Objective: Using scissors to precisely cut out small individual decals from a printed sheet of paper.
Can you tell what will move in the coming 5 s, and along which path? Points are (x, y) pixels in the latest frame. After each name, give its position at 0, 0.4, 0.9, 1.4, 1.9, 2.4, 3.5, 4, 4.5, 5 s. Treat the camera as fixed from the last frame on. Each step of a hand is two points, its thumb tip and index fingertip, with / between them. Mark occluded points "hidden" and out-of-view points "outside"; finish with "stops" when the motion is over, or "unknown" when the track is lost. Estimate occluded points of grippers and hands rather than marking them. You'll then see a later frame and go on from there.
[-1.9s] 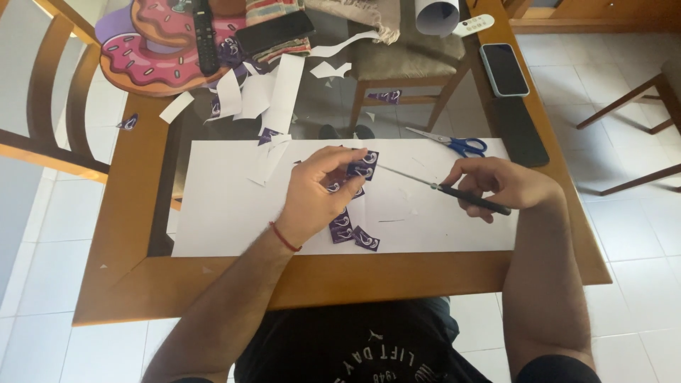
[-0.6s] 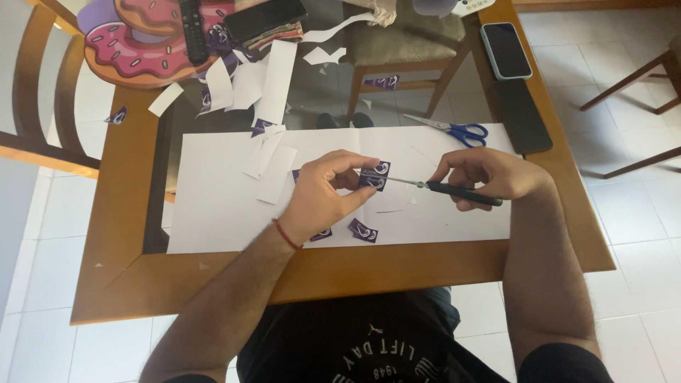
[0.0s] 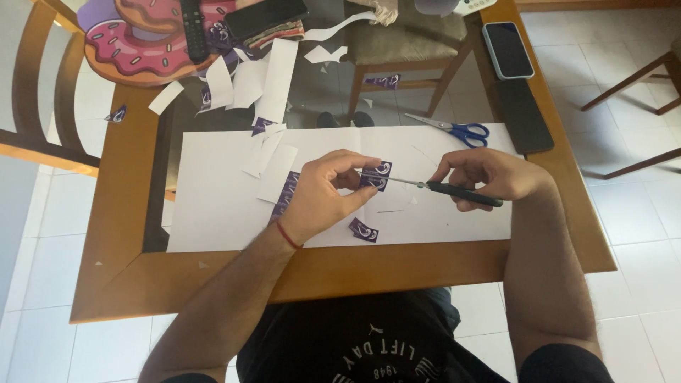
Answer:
black and green scissors: (436, 186) (435, 186) (434, 185) (433, 186) (438, 184) (449, 170) (445, 162) (440, 163) stops
stack of small purple decals: (364, 231) (364, 231) (364, 231) (364, 231) (364, 231) (364, 231) (362, 246) (361, 243) (357, 240) (352, 242)
left hand: (373, 190)/(378, 161) (372, 191)/(378, 163) (372, 189)/(377, 162) (372, 189)/(377, 163) (375, 188)/(377, 160) (348, 240)/(367, 225) (367, 232)/(369, 232) (356, 248)/(365, 243) (350, 247)/(364, 225) (348, 245)/(358, 232)
right hand: (453, 208)/(432, 189) (453, 208)/(432, 190) (453, 206)/(432, 190) (453, 208)/(432, 191) (461, 206)/(440, 186) (470, 192)/(453, 175) (455, 193)/(448, 167) (454, 193)/(445, 166) (452, 192)/(443, 166) (447, 193)/(440, 166)

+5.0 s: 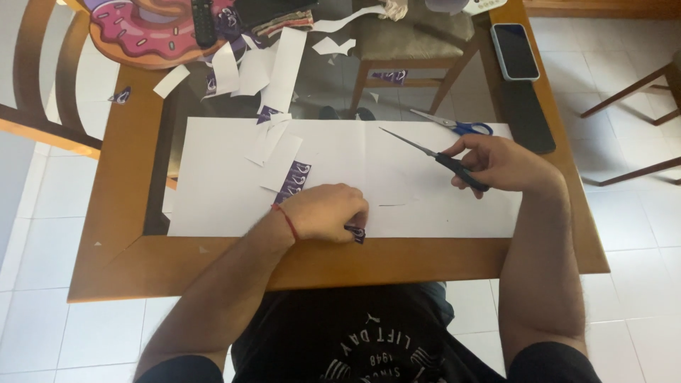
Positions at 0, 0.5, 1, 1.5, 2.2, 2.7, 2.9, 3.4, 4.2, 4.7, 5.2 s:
black and green scissors: (442, 159) (440, 157) (435, 145) (437, 154) (440, 163) (445, 171) (437, 158) (426, 156) (418, 147) (415, 143) (410, 147)
stack of small purple decals: (356, 232) (368, 207) (273, 71) hidden hidden (232, 0) (226, 5) stops
white rectangular paper scrap: (171, 81) (171, 81) (171, 81) (171, 81) (171, 81) (171, 81) (171, 81) (204, 68) hidden hidden hidden
tapered purple and white paper scrap: (261, 148) (261, 148) (261, 148) (261, 148) (261, 148) (261, 148) (261, 148) (261, 148) hidden hidden (288, 164)
left hand: (350, 235)/(360, 223) (368, 218)/(372, 206) (276, 78)/(283, 73) (228, 7)/(216, 14) (234, 40)/(236, 18) (231, 8)/(224, 12) (148, 3)/(157, 33) (214, 66)/(192, 52) (284, 203)/(298, 176) (292, 186)/(280, 159) (303, 181)/(301, 176)
right hand: (451, 189)/(445, 162) (451, 188)/(444, 161) (442, 170)/(439, 144) (446, 179)/(436, 155) (456, 190)/(443, 162) (460, 179)/(449, 168) (448, 189)/(438, 157) (435, 179)/(430, 153) (420, 177)/(417, 142) (415, 174)/(415, 138) (411, 178)/(409, 143)

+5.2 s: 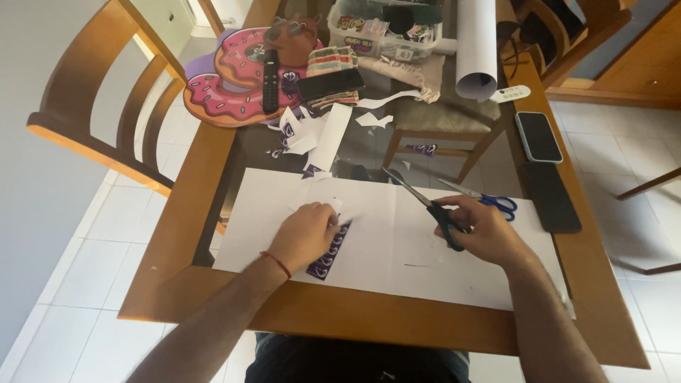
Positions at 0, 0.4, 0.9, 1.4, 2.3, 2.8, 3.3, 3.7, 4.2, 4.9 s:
black and green scissors: (435, 210) (436, 210) (444, 203) (446, 194) (445, 285) (438, 261) (426, 236) (427, 238) stops
purple decal strip with white back: (323, 219) (323, 219) (329, 211) (393, 208) (396, 218) (384, 207) (384, 204) (386, 226) (386, 215) (385, 224)
tapered purple and white paper scrap: (325, 213) (300, 162) (297, 170) stops
left hand: (335, 229)/(334, 225) (307, 173)/(309, 159) (332, 229)/(333, 230) (372, 198)/(373, 191) (391, 221)/(397, 219) (385, 210)/(389, 217) (385, 207)/(389, 210) (392, 218)/(396, 222) (394, 219)/(394, 228) (395, 224)/(396, 230)
right hand: (435, 237)/(435, 206) (439, 237)/(438, 206) (442, 231)/(444, 198) (415, 217)/(429, 194) (434, 323)/(422, 281) (434, 295)/(427, 257) (437, 263)/(423, 231) stops

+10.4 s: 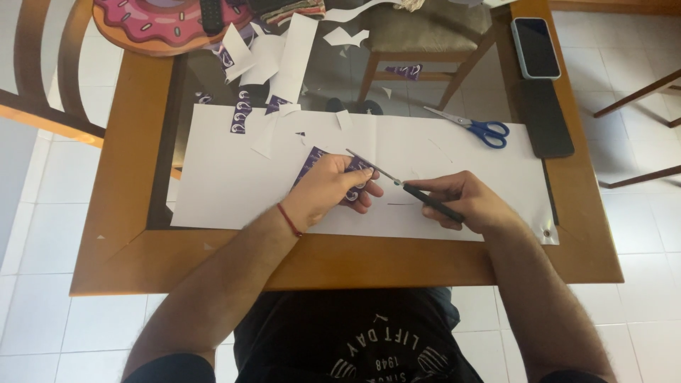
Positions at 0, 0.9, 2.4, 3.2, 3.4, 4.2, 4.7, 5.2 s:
black and green scissors: (409, 188) (419, 187) (413, 187) (412, 187) (411, 187) (417, 183) (424, 184) (418, 188)
purple decal strip with white back: (358, 176) (363, 156) (366, 160) (365, 161) (365, 160) (361, 164) (366, 155) (371, 160)
right hand: (426, 214)/(407, 186) (434, 212)/(413, 185) (432, 213)/(410, 184) (431, 214)/(411, 185) (432, 213)/(412, 186) (433, 211)/(416, 182) stops

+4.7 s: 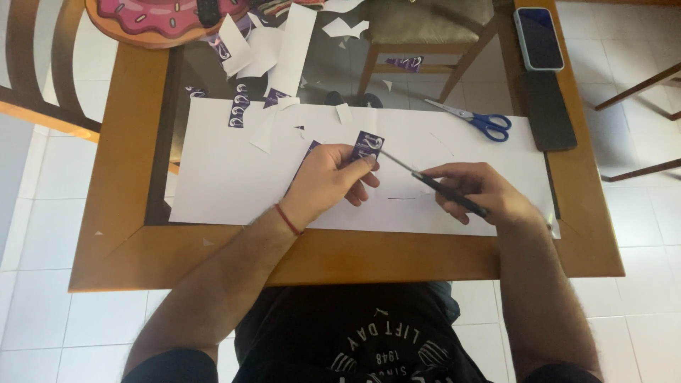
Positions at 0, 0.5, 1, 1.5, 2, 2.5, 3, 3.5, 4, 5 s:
black and green scissors: (425, 179) (419, 183) (418, 184) (417, 184) (416, 184) (416, 184) (415, 183) (455, 161) (451, 163) (461, 169)
purple decal strip with white back: (366, 149) (371, 154) (373, 157) (373, 158) (373, 156) (371, 156) (364, 162) (330, 139) (337, 144) (361, 151)
left hand: (375, 162)/(376, 171) (375, 168)/(379, 176) (377, 171)/(379, 181) (379, 171)/(379, 183) (379, 172)/(379, 184) (379, 171)/(379, 184) (379, 171)/(380, 183) (338, 142)/(345, 138) (343, 145)/(352, 133) (347, 151)/(349, 140)
right hand: (442, 207)/(418, 176) (439, 208)/(414, 180) (438, 208)/(413, 180) (438, 208)/(413, 180) (438, 208)/(414, 181) (437, 209)/(416, 183) (438, 210)/(417, 183) (472, 184)/(460, 153) (484, 174)/(461, 167) (374, 163)/(368, 141)

